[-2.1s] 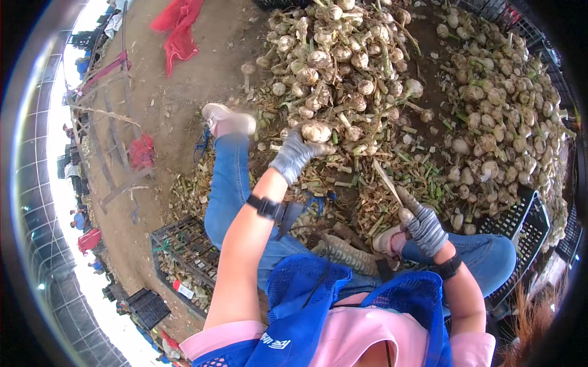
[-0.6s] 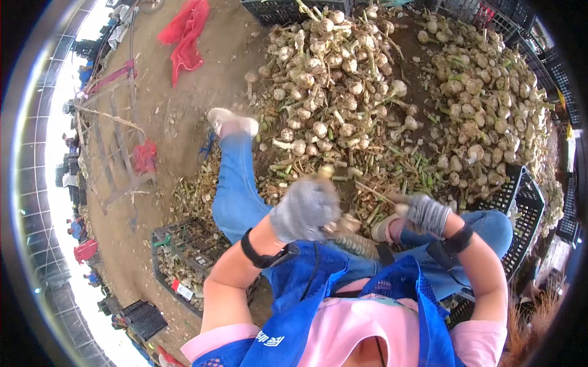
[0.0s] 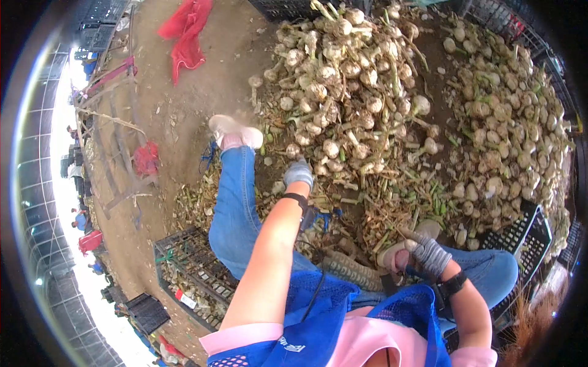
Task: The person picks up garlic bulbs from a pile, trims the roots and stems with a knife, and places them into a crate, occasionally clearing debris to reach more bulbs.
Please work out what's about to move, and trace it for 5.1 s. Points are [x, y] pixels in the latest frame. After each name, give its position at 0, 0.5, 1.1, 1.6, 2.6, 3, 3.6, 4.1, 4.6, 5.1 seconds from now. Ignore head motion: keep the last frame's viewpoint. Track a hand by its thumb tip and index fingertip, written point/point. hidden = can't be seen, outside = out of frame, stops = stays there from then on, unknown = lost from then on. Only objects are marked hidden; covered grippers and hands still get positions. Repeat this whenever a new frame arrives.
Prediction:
broad-bladed knife: [401, 229] [397, 225] [355, 324] [348, 318] [416, 242] [408, 231] [401, 212] [347, 285] [393, 270] [384, 282]
pair of garlic bulbs: [300, 161] [342, 191] [375, 288] [377, 286] [297, 222] hidden hidden hidden hidden hidden
garlic bulbs with stems: hidden hidden hidden hidden hidden [295, 166] [302, 151] [363, 320] [358, 366] [352, 335]
left hand: [303, 175]/[298, 162] [349, 202]/[345, 170] [376, 322]/[384, 267] [381, 315]/[380, 273] [314, 217]/[301, 220] [428, 203]/[425, 160] [305, 153]/[299, 145] [369, 265]/[373, 220] [368, 310]/[369, 271] [362, 301]/[360, 286]
right hand: [408, 246]/[402, 232] [412, 262]/[412, 235] [384, 340]/[380, 327] [381, 324]/[368, 321] [422, 256]/[418, 240] [412, 243]/[406, 230] [409, 231]/[406, 217] [381, 308]/[372, 287] [412, 292]/[412, 273] [410, 315]/[403, 280]

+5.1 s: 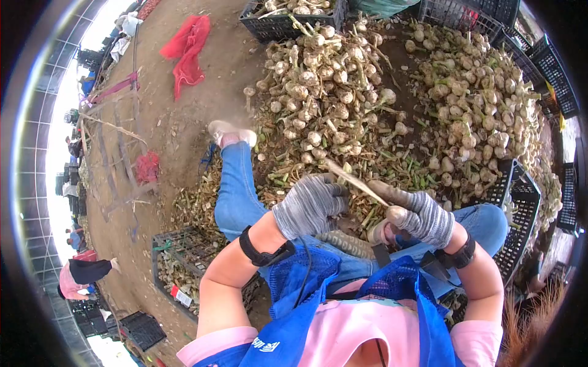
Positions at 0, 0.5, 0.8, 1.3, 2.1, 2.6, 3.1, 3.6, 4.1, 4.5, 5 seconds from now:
broad-bladed knife: [358, 183] [380, 184] [371, 176] [357, 151] [331, 213] [353, 220] [357, 212] [347, 222] [381, 182] [398, 183] [380, 177]
garlic bulbs with stems: [334, 204] [398, 110] hidden hidden hidden hidden hidden hidden hidden hidden hidden
garlic bulbs with stems: hidden hidden [314, 130] [323, 139] [340, 183] [355, 197] [354, 191] [346, 196] [337, 216] [288, 185] hidden
left hand: [347, 219]/[343, 205] [327, 117]/[325, 98] [319, 140]/[314, 130] [323, 135]/[324, 132] [336, 194]/[342, 163] [357, 207]/[361, 191] [363, 213]/[356, 181] [356, 226]/[353, 181] [348, 235]/[351, 214] [302, 174]/[297, 175] [316, 158]/[306, 158]
right hand: [391, 210]/[377, 187] [397, 200]/[391, 190] [390, 192]/[385, 184] [378, 175]/[374, 154] [369, 238]/[351, 207] [381, 233]/[367, 212] [382, 229]/[371, 201] [387, 227]/[370, 202] [404, 212]/[395, 184] [405, 200]/[402, 187] [390, 193]/[386, 183]

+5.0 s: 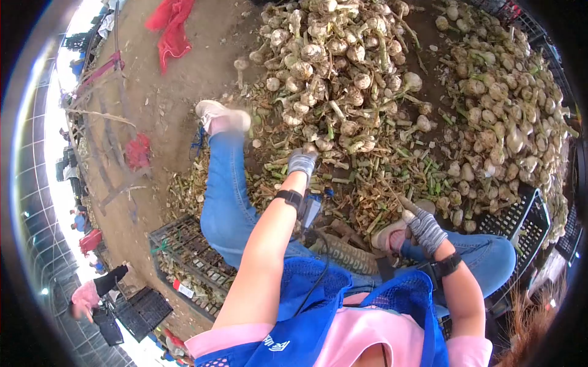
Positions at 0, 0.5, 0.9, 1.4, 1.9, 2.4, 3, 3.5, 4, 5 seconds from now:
broad-bladed knife: [395, 194] [392, 182] [325, 269] [433, 193] [368, 238] [398, 200] [401, 186] [320, 288] [422, 205] [419, 189]
garlic bulbs with stems: [309, 149] [314, 144] [343, 235] [337, 287] [348, 255] [526, 235] hidden hidden hidden hidden
garlic bulbs with stems: hidden hidden hidden hidden hidden hidden [338, 134] [347, 255] [341, 282] hidden
left hand: [320, 153]/[308, 149] [325, 149]/[314, 139] [355, 266]/[349, 213] [359, 288]/[353, 259] [338, 274]/[338, 269] [392, 167]/[402, 138] [349, 141]/[337, 122] [336, 253]/[359, 234] [349, 298]/[355, 272] [424, 162]/[422, 134]
right hand: [404, 216]/[401, 201] [404, 213]/[404, 192] [363, 292]/[351, 271] [423, 233]/[429, 209] [400, 272]/[393, 239] [409, 226]/[406, 208] [414, 218]/[412, 195] [358, 307]/[344, 290] [429, 237]/[433, 213] [424, 207]/[421, 193]

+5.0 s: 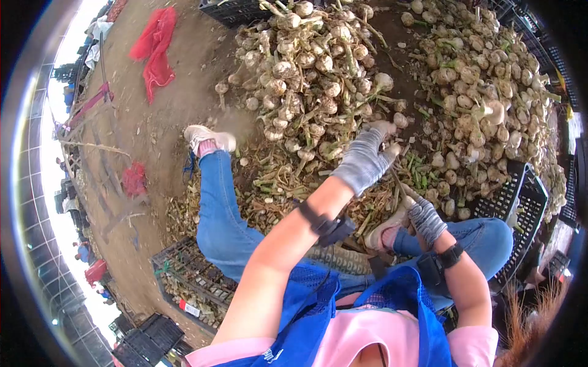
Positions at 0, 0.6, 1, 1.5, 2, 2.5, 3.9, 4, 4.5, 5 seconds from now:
broad-bladed knife: [399, 183] [400, 182] [411, 177] [411, 163] [340, 221] [290, 328] [372, 213] [375, 215] [388, 185] [352, 226]
pair of pale garlic bulbs: hidden [330, 154] [330, 151] [325, 156] [282, 231] [308, 294] [282, 201] [389, 175] hidden hidden
garlic bulbs with stems: hidden hidden hidden hidden hidden hidden hidden hidden [318, 156] [320, 196]
left hand: [393, 156]/[389, 129] [327, 170]/[320, 154] [340, 162]/[324, 146] [328, 171]/[324, 141] [303, 258]/[275, 205] [327, 324]/[308, 272] [273, 189]/[276, 173] [337, 209]/[337, 166] [321, 173]/[326, 155] [329, 202]/[331, 186]
right hand: [405, 200]/[401, 187] [401, 208]/[403, 186] [405, 203]/[410, 185] [402, 196]/[405, 184] [335, 238]/[332, 218] [336, 336]/[306, 333] [391, 238]/[385, 222] [387, 232]/[381, 215] [397, 200]/[395, 190] [386, 259]/[380, 232]

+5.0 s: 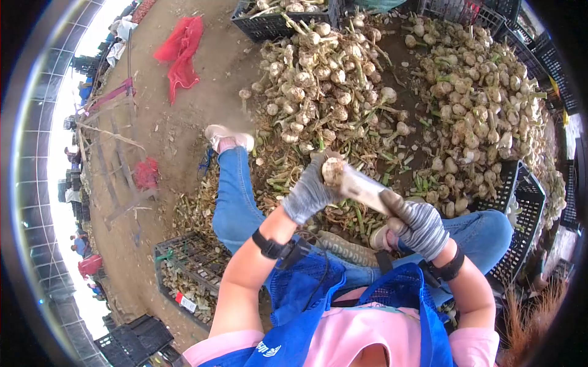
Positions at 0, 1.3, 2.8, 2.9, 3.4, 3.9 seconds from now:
broad-bladed knife: [362, 189] [370, 196] [372, 169] [373, 172] [367, 172] [369, 174]
garlic bulbs with stems: [334, 170] [337, 233] hidden hidden hidden hidden
left hand: [341, 174]/[343, 163] [348, 257]/[352, 226] [361, 189]/[357, 187] [360, 189]/[357, 186] [339, 165]/[333, 158] [322, 157]/[312, 151]
right hand: [393, 221]/[386, 193] [396, 232]/[388, 201] [378, 176]/[376, 174] [378, 179]/[376, 176] [376, 181]/[373, 175] [371, 183]/[369, 174]

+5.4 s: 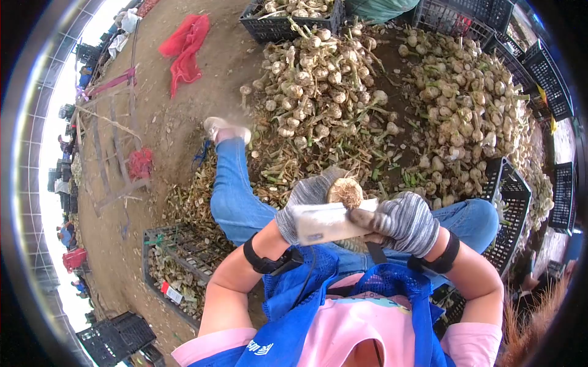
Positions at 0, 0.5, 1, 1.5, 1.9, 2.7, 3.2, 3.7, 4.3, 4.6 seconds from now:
broad-bladed knife: [331, 221] [380, 172] [390, 184] [399, 156] [407, 149] [360, 164] [425, 130] [325, 185] [405, 150] [374, 171]
pair of green-stemmed garlic bulbs: [345, 193] [336, 210] [306, 168] [477, 111] hidden hidden hidden hidden hidden hidden
garlic bulbs with long stems: hidden hidden hidden hidden [382, 100] [307, 137] [331, 125] [330, 156] [328, 193] [334, 205]
left hand: [351, 219]/[351, 186] [346, 225]/[349, 203] [312, 162]/[307, 163] [416, 92]/[408, 79] [398, 125]/[390, 105] [310, 134]/[309, 139] [335, 135]/[327, 117] [325, 169]/[329, 136] [347, 215]/[338, 171] [345, 223]/[342, 203]
right hand: [370, 229]/[353, 209] [402, 205]/[393, 178] [397, 198]/[393, 185] [403, 174]/[400, 166] [410, 161]/[408, 160] [367, 177]/[367, 173] [420, 148]/[423, 144] [362, 213]/[346, 179] [411, 185]/[411, 160] [397, 205]/[388, 179]

